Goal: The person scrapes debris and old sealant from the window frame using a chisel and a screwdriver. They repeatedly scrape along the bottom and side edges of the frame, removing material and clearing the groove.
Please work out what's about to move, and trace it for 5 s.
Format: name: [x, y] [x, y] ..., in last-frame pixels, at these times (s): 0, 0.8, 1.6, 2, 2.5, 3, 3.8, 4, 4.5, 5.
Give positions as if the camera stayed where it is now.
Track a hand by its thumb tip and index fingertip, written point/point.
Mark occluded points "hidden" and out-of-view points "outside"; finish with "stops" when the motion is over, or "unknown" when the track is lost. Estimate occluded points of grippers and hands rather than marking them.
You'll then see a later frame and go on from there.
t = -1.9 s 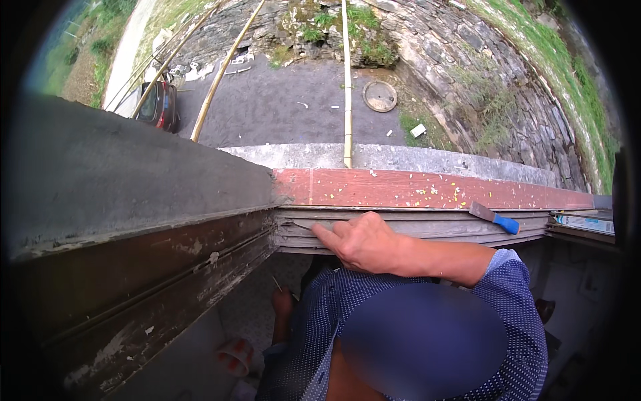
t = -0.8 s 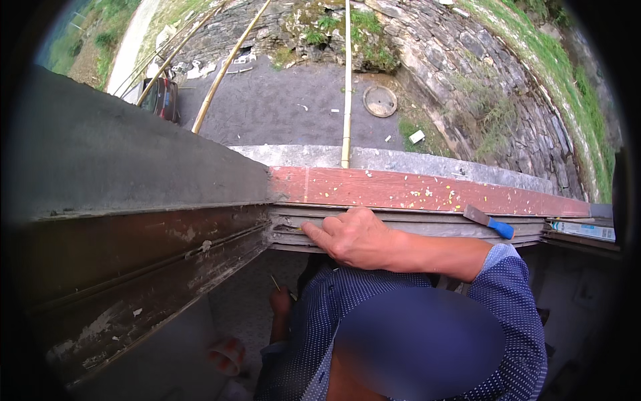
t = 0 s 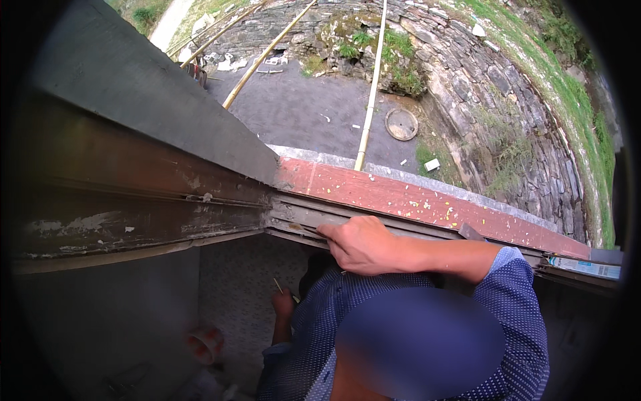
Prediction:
blue-handled scraper: [475, 236] [475, 236] [475, 236] [475, 236] [475, 236] [475, 236] [480, 244] [472, 235] [349, 223] [354, 224]
thin wooden stick: [311, 231] [295, 225] [291, 225] [299, 223] [328, 196] [321, 265] [330, 280] [334, 282] [328, 291] [326, 286]
screwdriver and yellow tool bunch: [283, 294] [293, 296] [292, 297] [289, 294] [273, 290] [296, 264] [300, 269] [305, 270] [296, 286] [294, 282]
left hand: [287, 289]/[289, 296] [295, 292]/[300, 296] [295, 293]/[298, 299] [294, 290]/[297, 296] [285, 289]/[281, 289] [310, 261]/[310, 252] [320, 265]/[314, 267] [326, 267]/[319, 269] [314, 279]/[309, 282] [311, 274]/[308, 277]
right hand: [336, 245]/[332, 239] [312, 228]/[303, 228] [314, 230]/[299, 230] [324, 225]/[306, 219] [344, 209]/[334, 212] [327, 274]/[330, 280] [480, 252]/[487, 235] [469, 245]/[473, 221] [383, 239]/[350, 212] [374, 240]/[344, 218]

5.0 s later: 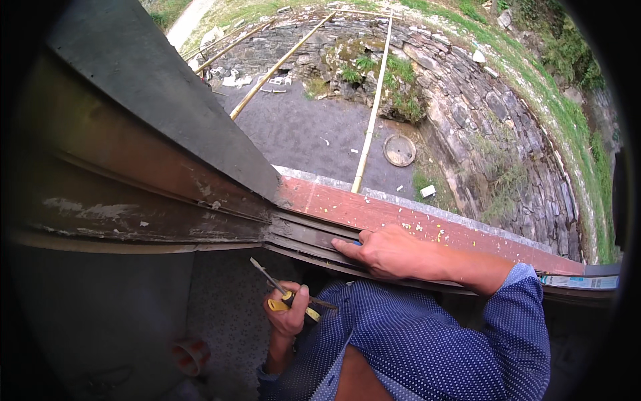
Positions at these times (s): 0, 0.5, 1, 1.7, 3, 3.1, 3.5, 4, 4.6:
blue-handled scraper: [349, 243] [316, 233] [316, 232] [317, 233] [311, 234] [312, 235] [308, 235] [311, 232] [286, 229]
right hand: [367, 259]/[340, 237] [333, 252]/[304, 227] [333, 253]/[307, 227] [332, 255]/[304, 228] [323, 256]/[299, 229] [322, 256]/[299, 229] [323, 257]/[295, 229] [331, 253]/[303, 225] [317, 246]/[291, 215]

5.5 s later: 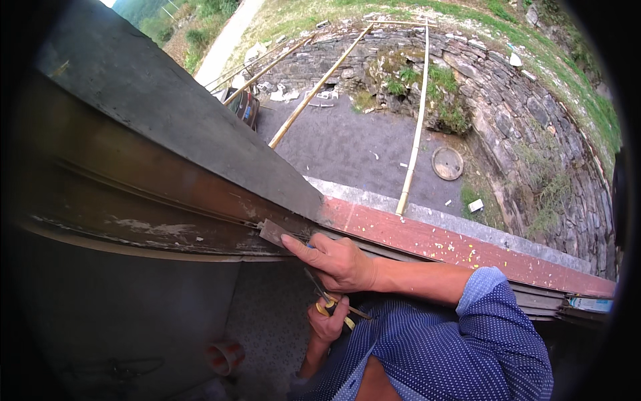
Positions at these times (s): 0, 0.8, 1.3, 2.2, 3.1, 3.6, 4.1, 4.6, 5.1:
blue-handled scraper: [298, 245] [299, 241] [306, 245] [291, 245] [276, 236] [288, 246] [252, 244] [312, 261] [337, 266]
right hand: [318, 266]/[287, 239] [314, 263]/[283, 237] [320, 267]/[288, 242] [304, 267]/[264, 244] [295, 261]/[249, 236] [299, 265]/[255, 242] [269, 263]/[208, 237] [325, 295]/[296, 274] [331, 295]/[315, 260]

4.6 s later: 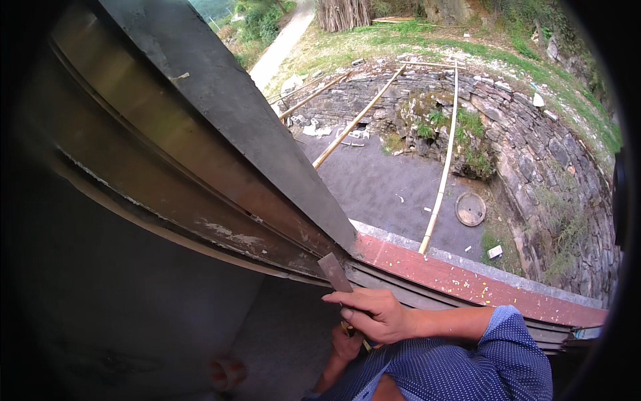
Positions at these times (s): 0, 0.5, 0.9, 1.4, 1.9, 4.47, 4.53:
blue-handled scraper: [344, 286] [366, 290] [373, 251] [227, 133] [167, 185] [315, 209] [324, 209]
thin wooden stick: [377, 335] [377, 332] [381, 322] [393, 323] [395, 323] hidden hidden
screwdriver and yellow tool bunch: [350, 330] [355, 325] [353, 310] [368, 310] [371, 309] [337, 336] [337, 336]
left hand: [365, 326]/[361, 319] [369, 320]/[368, 322] [369, 307]/[368, 309] [384, 307]/[379, 311] [385, 308]/[381, 311] [347, 339]/[345, 341] [346, 339]/[344, 341]
right hand: [350, 317]/[328, 295] [359, 314]/[346, 285] [311, 268]/[315, 250] [125, 178]/[180, 157] [97, 6]/[147, 151] [458, 139]/[342, 170] [524, 107]/[372, 147]

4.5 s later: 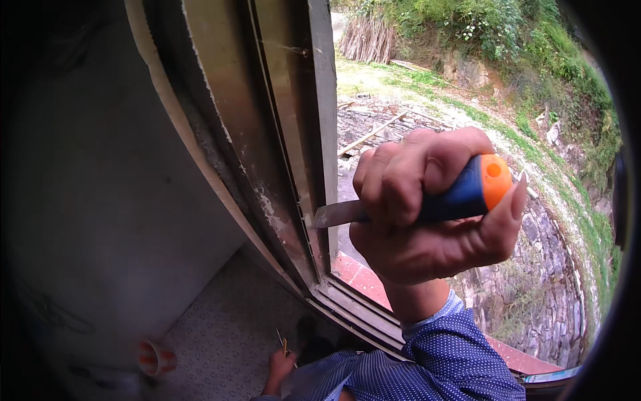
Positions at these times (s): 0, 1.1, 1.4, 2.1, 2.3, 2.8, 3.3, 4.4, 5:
blue-handled scraper: [396, 208] [409, 201] [368, 180] [434, 168] [337, 184] [360, 203] [364, 209] [368, 262] [357, 269]
right hand: [543, 174]/[459, 170] [571, 155]/[475, 130] [493, 130]/[366, 121] [599, 145]/[487, 65] [423, 151]/[332, 142] [427, 187]/[358, 171] [394, 216]/[360, 180] [388, 256]/[371, 228] [379, 292]/[397, 270]

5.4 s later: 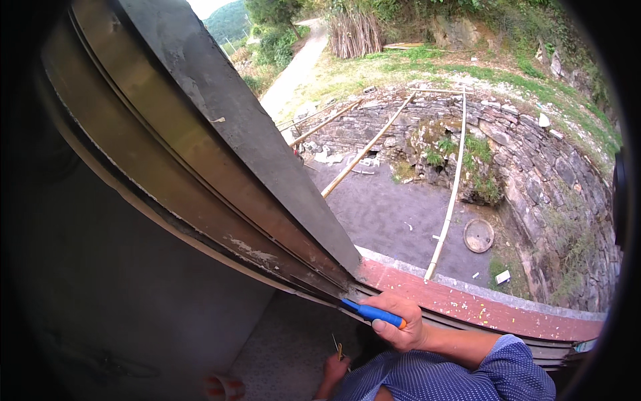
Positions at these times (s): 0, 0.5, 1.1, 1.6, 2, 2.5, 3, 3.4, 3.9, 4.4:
blue-handled scraper: [356, 307] [331, 302] [347, 295] [347, 289] [344, 289] [345, 292] [313, 277] [297, 258] [262, 212] [318, 249]
left hand: [349, 358]/[344, 359] [348, 358]/[344, 359] [347, 360]/[343, 360] [349, 359]/[345, 361] [348, 358]/[344, 360] [348, 358]/[346, 359] [349, 358]/[346, 358] [351, 356]/[348, 357] [348, 353]/[346, 357] [355, 346]/[354, 349]
right hand: [372, 323]/[364, 303] [346, 321]/[342, 308] [354, 307]/[358, 306] [346, 293]/[355, 299] [345, 293]/[357, 297] [344, 295]/[351, 300] [317, 283]/[328, 290] [301, 271]/[313, 283] [263, 224]/[284, 247] [319, 258]/[331, 279]

